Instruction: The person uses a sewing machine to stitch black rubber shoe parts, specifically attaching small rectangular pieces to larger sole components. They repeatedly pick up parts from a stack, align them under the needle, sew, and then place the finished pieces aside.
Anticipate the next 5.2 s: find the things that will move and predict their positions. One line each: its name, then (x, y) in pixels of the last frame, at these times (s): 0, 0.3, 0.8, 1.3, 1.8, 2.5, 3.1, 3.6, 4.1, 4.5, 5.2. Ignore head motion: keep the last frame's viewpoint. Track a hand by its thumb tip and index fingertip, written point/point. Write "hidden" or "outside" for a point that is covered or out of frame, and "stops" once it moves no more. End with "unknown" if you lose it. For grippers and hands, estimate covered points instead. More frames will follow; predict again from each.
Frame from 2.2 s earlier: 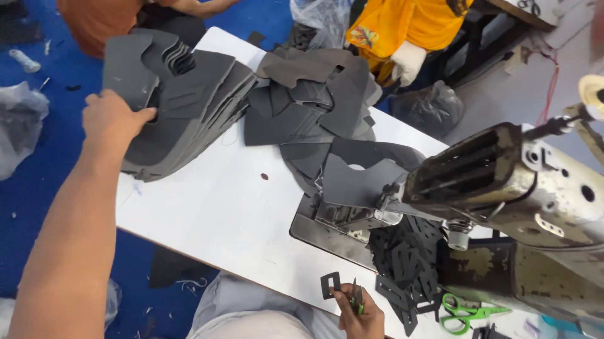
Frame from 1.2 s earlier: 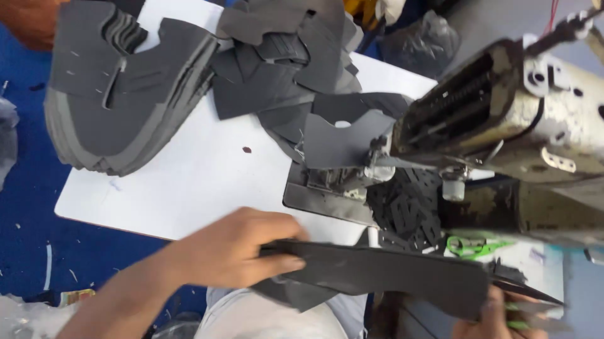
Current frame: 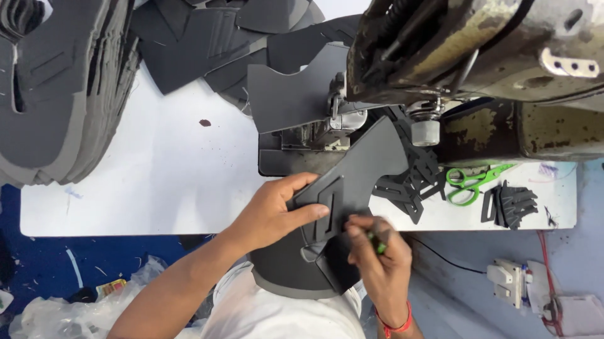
green thread snips: (379, 239) (385, 239) (379, 236) (365, 223) (363, 199) (367, 163) (366, 144) (382, 145) (411, 238) hidden hidden
black U-shaped shoe panel: (297, 89) (297, 89) (297, 89) (297, 89) (297, 89) (297, 89) (297, 89) (297, 89) (297, 89) (297, 89) (260, 99)
black U-shaped shoe panel: (326, 221) (331, 221) (330, 219) (322, 209) (310, 181) (310, 165) (306, 145) (310, 124) (332, 103) (326, 108) (340, 127)
small black slotted patch: (327, 209) (328, 209) (328, 208) (320, 204) (316, 174) (319, 142) (318, 118) (311, 88) (313, 81) (309, 80) (330, 110)
left hand: (325, 212)/(329, 189) (325, 210)/(328, 187) (325, 211)/(314, 179) (325, 189)/(319, 177) (320, 146)/(317, 144) (328, 136)/(312, 97) (327, 122)/(313, 70) (313, 110)/(312, 74) (321, 98)/(297, 73) (298, 83)/(272, 85) (293, 51)/(300, 53)
right hand: (355, 230)/(356, 219) (374, 224)/(364, 212) (353, 228)/(348, 215) (337, 223)/(337, 203) (329, 196)/(334, 174) (333, 162)/(343, 154) (334, 142)/(351, 131) (361, 133)/(373, 130) (377, 224)/(387, 218) (414, 173)/(409, 162) (436, 139)/(433, 141)

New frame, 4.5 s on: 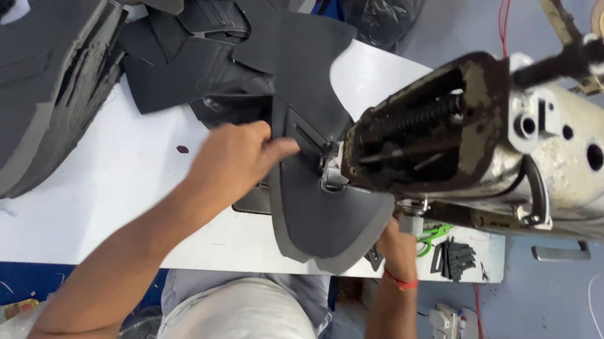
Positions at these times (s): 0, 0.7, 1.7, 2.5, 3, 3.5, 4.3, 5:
green thread snips: hidden hidden hidden (316, 263) (352, 213) (351, 222) (360, 198) (358, 234)
black U-shaped shoe panel: (241, 108) (248, 136) (217, 96) (225, 72) stops
black U-shaped shoe panel: (316, 165) (322, 167) (290, 188) (328, 194) (304, 185) (310, 179) (306, 145) (316, 194)
small black slotted patch: (304, 137) (315, 150) (276, 189) (292, 195) (301, 198) (310, 183) (323, 139) (326, 190)
left hand: (293, 139)/(267, 134) (292, 104)/(296, 103) (197, 189)/(193, 185) (301, 195)/(293, 157) (309, 191)/(311, 169) (311, 203)/(311, 156) (309, 140)/(295, 130) (307, 196)/(303, 149)
right hand: (384, 221)/(381, 211) (407, 194)/(404, 196) (226, 202)/(217, 215) (294, 252)/(319, 226) (329, 205)/(345, 181) (329, 212)/(346, 184) (346, 185)/(344, 190) (335, 217)/(350, 187)

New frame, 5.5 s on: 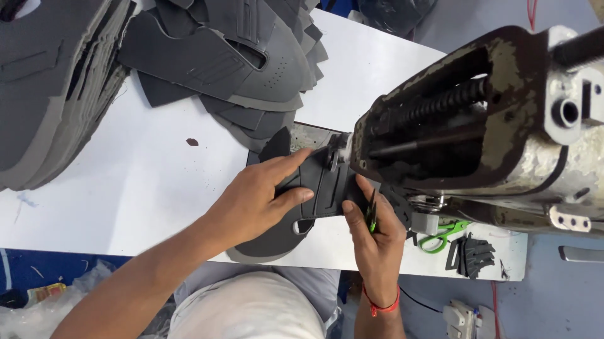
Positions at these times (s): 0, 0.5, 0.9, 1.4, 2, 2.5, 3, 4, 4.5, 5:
green thread snips: (372, 213) (372, 199) (385, 197) (373, 214) (356, 238) (351, 233) (371, 215) (330, 252) hidden hidden
black U-shaped shoe panel: (307, 198) (310, 182) (298, 172) (306, 117) (304, 180) (307, 179) (312, 165) (341, 112) (331, 130) (331, 130)
black U-shaped shoe panel: (28, 94) (28, 94) (28, 94) (28, 94) (28, 94) (28, 94) (28, 94) (28, 94) (28, 94) (11, 99)
small black slotted patch: (327, 184) (332, 160) (331, 167) (330, 177) (328, 187) (330, 187) (331, 178) (349, 117) stops
left hand: (311, 195)/(309, 148) (319, 169)/(317, 120) (326, 140)/(348, 107) (335, 147)/(343, 128) (310, 179)/(315, 159) (316, 182)/(319, 156) (312, 195)/(315, 141) (329, 142)/(337, 89) (287, 123)/(276, 80) outside
right hand: (347, 202)/(360, 177) (353, 182)/(351, 180) (374, 188)/(375, 177) (404, 183)/(405, 173) (329, 225)/(344, 192) (326, 223)/(343, 193) (345, 206)/(355, 184) (324, 244)/(320, 231) (427, 184)/(419, 191) (438, 189)/(439, 187)

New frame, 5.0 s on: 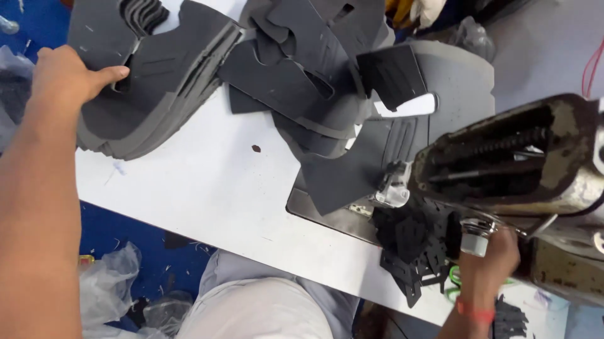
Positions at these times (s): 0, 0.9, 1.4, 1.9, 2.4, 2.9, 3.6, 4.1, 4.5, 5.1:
green thread snips: hidden outside outside (395, 308) (420, 310) (396, 310) (386, 296) (389, 271) (394, 260) (399, 254)
black U-shaped shoe panel: (132, 85) (238, 174) (386, 299) (372, 289) (385, 286) (380, 290) (380, 263) (374, 228) (375, 221) (372, 219)
small black slotted patch: hidden (533, 311) outside (364, 271) (361, 265) (363, 267) (361, 259) (355, 238) (358, 226) (365, 218)
right hand: (476, 228)/(478, 227) (525, 321)/(520, 331) outside (370, 292)/(383, 276) (411, 290)/(408, 279) (375, 292)/(375, 276) (361, 280)/(370, 258) (361, 256)/(372, 235) (367, 242)/(376, 223) (375, 235)/(387, 230)

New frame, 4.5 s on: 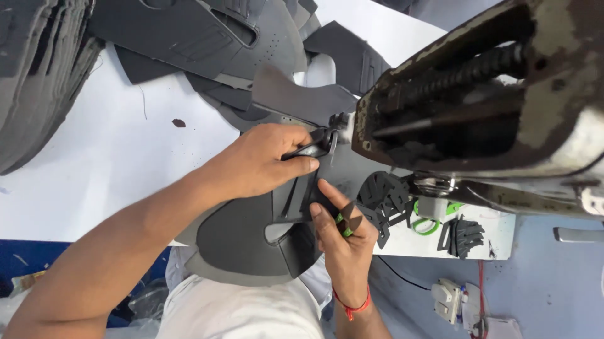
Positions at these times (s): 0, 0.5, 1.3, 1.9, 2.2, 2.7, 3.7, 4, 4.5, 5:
green thread snips: (346, 221) (350, 215) (356, 192) (361, 173) (477, 265) (326, 297) hidden hidden hidden (276, 225)
black U-shaped shoe panel: (321, 89) (321, 89) (321, 89) (321, 89) (321, 89) (321, 89) (256, 24) (255, 30) (176, 29) (65, 32)
black U-shaped shoe panel: (293, 207) (290, 205) (288, 187) (298, 157) (322, 153) (329, 149) (326, 152) (336, 163) (330, 143) (308, 154)
small black slotted patch: hidden hidden hidden hidden hidden hidden hidden hidden (205, 68) (159, 108)
small black slotted patch: (300, 193) (305, 185) (310, 151) (320, 116) (299, 113) (305, 112) (311, 122) (319, 124) (305, 127) (289, 149)
left hand: (313, 166)/(302, 159) (329, 170)/(304, 139) (326, 168)/(316, 104) (313, 144)/(319, 83) (311, 161)/(303, 121) (317, 138)/(297, 101) (273, 68)/(276, 67) (296, 94)/(301, 87) (208, 119)/(205, 77) (184, 151)/(180, 148)
right hand: (314, 208)/(322, 184) (321, 200)/(334, 191) (326, 184)/(347, 158) (335, 154)/(348, 147) (452, 224)/(452, 219) (299, 291)/(300, 280) (447, 164)/(446, 152) (451, 170)/(452, 158) (447, 184)/(440, 171) (269, 230)/(267, 219)

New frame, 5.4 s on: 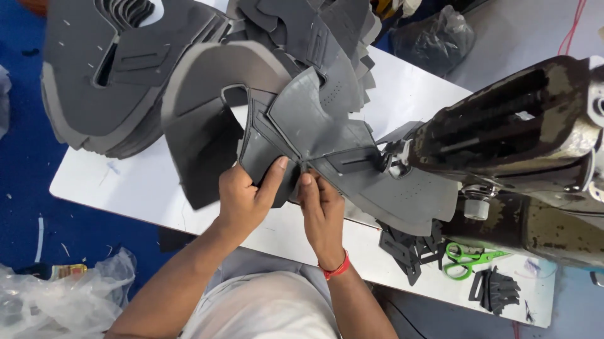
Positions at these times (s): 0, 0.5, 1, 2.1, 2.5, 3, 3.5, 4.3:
green thread snips: hidden hidden hidden (290, 246) (407, 227) (415, 208) (419, 195) (454, 227)
black U-shaped shoe panel: (231, 99) (231, 82) (222, 99) (295, 74) (319, 66) stops
black U-shaped shoe panel: (359, 165) (359, 163) (356, 165) (371, 173) (371, 183) (367, 182) (367, 165) (351, 142)
small black slotted patch: (264, 141) (272, 146) (277, 154) hidden hidden hidden hidden hidden
small black slotted patch: (354, 162) (355, 159) (356, 163) (348, 162) (356, 168) (358, 179) (365, 159) hidden
left hand: (283, 161)/(278, 158) (287, 165)/(282, 168) (281, 185)/(270, 188) unknown
right hand: (308, 175)/(298, 187) (311, 167)/(296, 184) (316, 187)/(297, 195) (274, 254)/(284, 249) (392, 223)/(414, 198) (396, 201)/(405, 183) (399, 182)/(401, 172) (437, 198)/(439, 201)

